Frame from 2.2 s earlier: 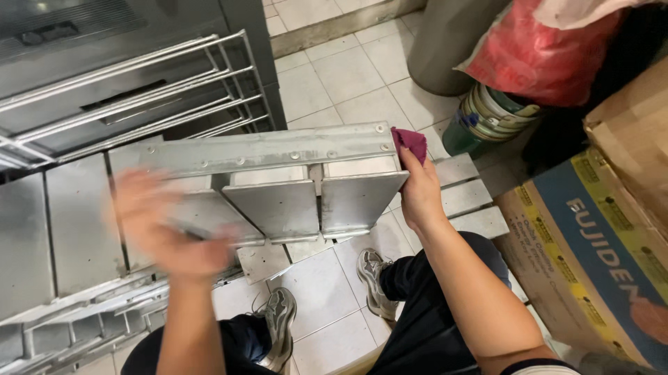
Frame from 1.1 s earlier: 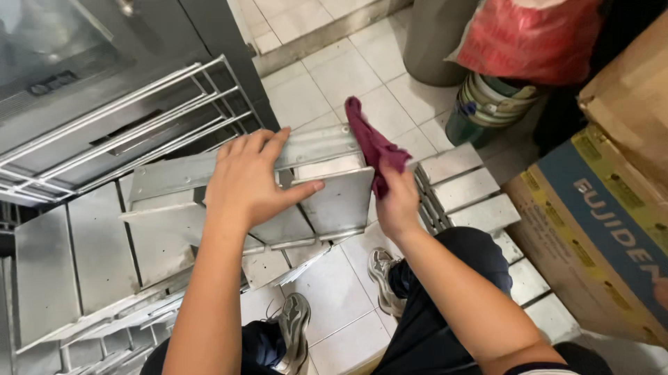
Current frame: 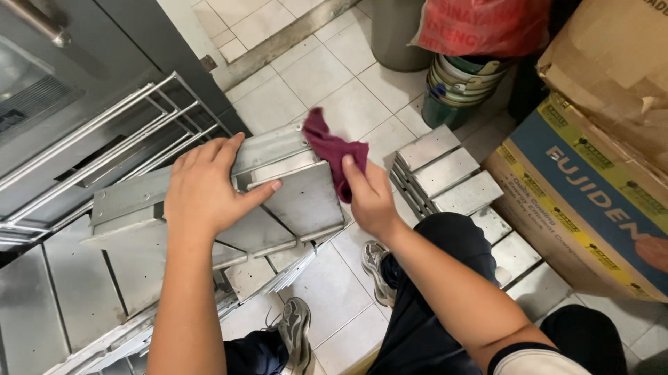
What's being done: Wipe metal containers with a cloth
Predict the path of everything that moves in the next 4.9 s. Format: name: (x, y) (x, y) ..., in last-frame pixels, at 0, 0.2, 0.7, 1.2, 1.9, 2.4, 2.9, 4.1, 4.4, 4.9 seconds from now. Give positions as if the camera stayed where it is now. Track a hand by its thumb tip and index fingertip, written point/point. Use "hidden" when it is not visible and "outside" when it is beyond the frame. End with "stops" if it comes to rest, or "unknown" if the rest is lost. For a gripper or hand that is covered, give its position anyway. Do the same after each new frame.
three-section metal loaf pan with lids: (224, 198) (225, 199) (213, 200) (212, 206) (220, 215) (193, 217) (196, 209) (180, 216) (162, 218) (172, 213)
maroon cloth: (334, 151) (352, 214) (334, 153) (334, 132) (339, 153) (293, 200) (276, 209) (231, 247) (268, 214) (253, 217)
left hand: (278, 194)/(244, 143) (281, 193)/(246, 143) (272, 185)/(232, 141) (280, 191)/(237, 145) (264, 245)/(245, 160) (219, 280)/(240, 206) (161, 263)/(212, 207) (147, 266)/(112, 239) (137, 273)/(97, 240) (138, 270)/(104, 240)
right hand: (344, 164)/(336, 192) (345, 204)/(348, 216) (337, 154)/(329, 158) (353, 152)/(328, 149) (356, 143)/(344, 149) (292, 195)/(294, 199) (280, 229)/(283, 237) (249, 282)/(232, 265) (262, 226)/(278, 225) (261, 223)/(258, 225)

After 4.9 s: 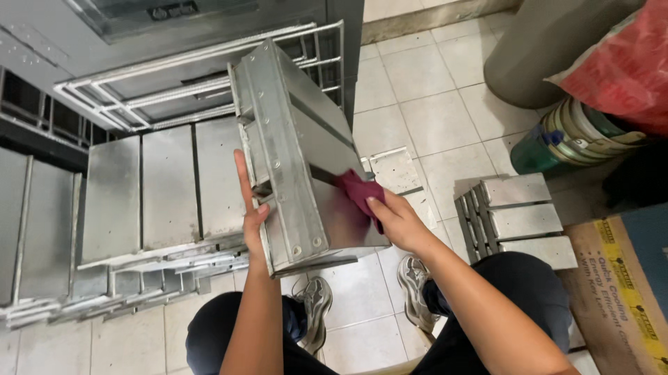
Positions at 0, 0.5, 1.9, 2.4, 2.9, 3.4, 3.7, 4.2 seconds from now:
maroon cloth: (362, 194) (375, 164) (316, 94) (288, 100) (339, 155) (367, 182) (311, 153) (345, 133)
left hand: (261, 204)/(233, 161) (268, 210)/(233, 150) (274, 212)/(233, 158) (265, 222)/(230, 160) (264, 194)/(244, 154) (247, 185)/(245, 153) (250, 178)/(250, 157) (267, 218)/(229, 151)
right hand: (371, 204)/(362, 203) (376, 167)/(380, 177) (314, 101)/(319, 103) (295, 122)/(291, 114) (349, 184)/(344, 181) (365, 196)/(370, 197) (324, 180)/(312, 167) (346, 136)/(346, 139)

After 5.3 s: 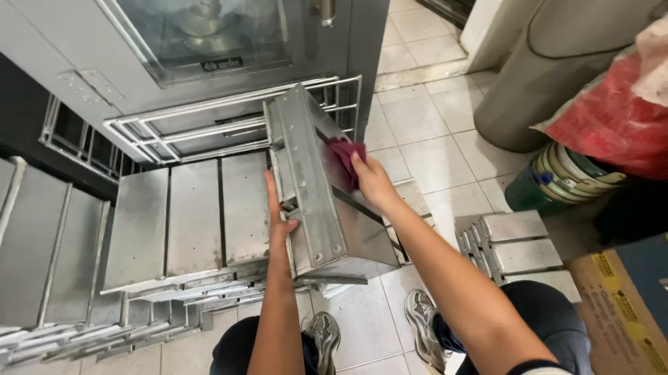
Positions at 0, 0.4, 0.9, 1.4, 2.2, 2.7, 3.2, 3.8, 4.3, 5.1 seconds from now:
three-section metal loaf pan with lids: (326, 187) (325, 191) (322, 188) (318, 188) (323, 179) (320, 177) (319, 172) (318, 172) (318, 175) (323, 182)
maroon cloth: (347, 158) (302, 167) (290, 80) (360, 238) (381, 223) (329, 274) (351, 272) (371, 253) (383, 217) (384, 207)
left hand: (308, 228)/(269, 176) (313, 230)/(269, 173) (302, 227)/(268, 172) (293, 211)/(263, 168) (296, 222)/(266, 172) (296, 215)/(271, 174) (300, 209)/(273, 166) (285, 188)/(276, 166) (288, 200)/(264, 164) (313, 225)/(279, 177)
right hand: (351, 157)/(342, 159) (320, 190)/(306, 166) (293, 89)/(295, 87) (373, 273)/(357, 243) (387, 237)/(384, 232) (329, 315)/(318, 286) (356, 305)/(342, 283) (372, 285)/(367, 268) (389, 238)/(379, 232) (384, 204)/(381, 211)

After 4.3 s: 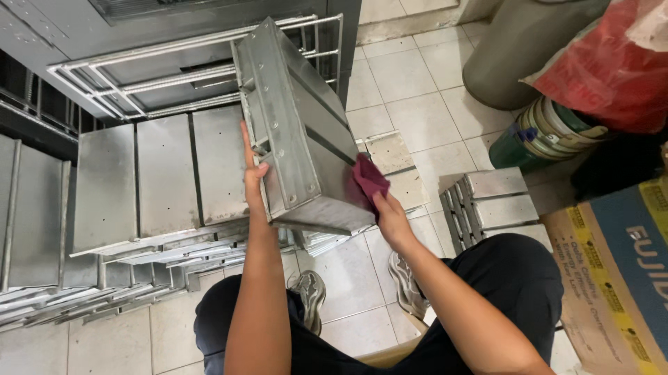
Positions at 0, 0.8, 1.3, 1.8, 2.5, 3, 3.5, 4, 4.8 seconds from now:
three-section metal loaf pan with lids: (301, 133) (307, 142) (345, 135) (365, 143) (374, 141) (382, 136) (394, 148) (394, 148) (406, 135)
maroon cloth: (369, 178) (371, 169) (422, 153) (449, 145) (461, 154) (472, 142) (502, 131) (495, 97) (330, 144)
left hand: (270, 160)/(242, 121) (297, 186)/(259, 136) (281, 216)/(266, 157) (303, 210)/(290, 147) (313, 189)/(292, 154) (335, 192)/(265, 156) (351, 213)/(282, 161) (356, 218)/(291, 156) (343, 195)/(290, 147)
right hand: (376, 199)/(366, 193) (371, 164)/(368, 172) (426, 152)/(421, 147) (454, 150)/(456, 135) (474, 150)/(465, 142) (488, 137)/(473, 134) (524, 136)/(508, 122) (438, 133)/(440, 103) (315, 210)/(319, 164)

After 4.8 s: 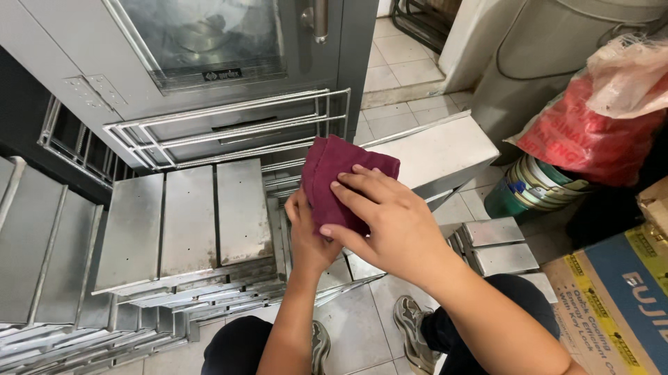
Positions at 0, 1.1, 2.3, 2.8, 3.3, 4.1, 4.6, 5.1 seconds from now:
three-section metal loaf pan with lids: (402, 177) (392, 178) (380, 174) (388, 172) (380, 173) (380, 170) (383, 166) (381, 164)
maroon cloth: (342, 179) (407, 145) (418, 164) (406, 201) (364, 214) (399, 218) (383, 223) (346, 239)
right hand: (329, 232)/(333, 195) (401, 177)/(399, 146) (390, 206)/(417, 165) (404, 213)/(408, 203) (336, 235)/(344, 229) (395, 242)/(399, 228) (368, 246)/(376, 235) (338, 265)/(336, 250)

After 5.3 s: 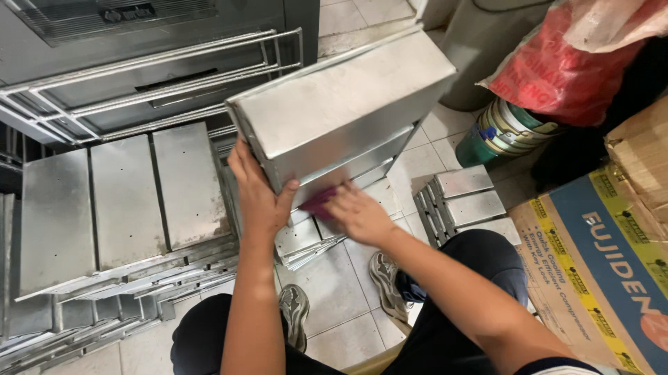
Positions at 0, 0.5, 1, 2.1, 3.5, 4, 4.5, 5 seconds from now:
three-section metal loaf pan with lids: (339, 123) (343, 131) (342, 128) (338, 145) (340, 211) (329, 184) (292, 167) (340, 168)
maroon cloth: (322, 201) (373, 184) (423, 174) (421, 156) hidden (497, 170) (458, 148) (446, 123)
left hand: (305, 193)/(242, 140) (299, 193)/(242, 143) (303, 194)/(244, 145) (306, 203)/(240, 163) (220, 207)/(224, 190) (201, 227)/(219, 201) (213, 248)/(192, 202) (242, 211)/(259, 184)
right hand: (330, 225)/(322, 209) (377, 212)/(370, 194) (440, 158)/(437, 174) (427, 143)/(420, 138) (447, 180)/(430, 136) (466, 204)/(461, 160) (432, 205)/(427, 133) (423, 166)/(417, 97)

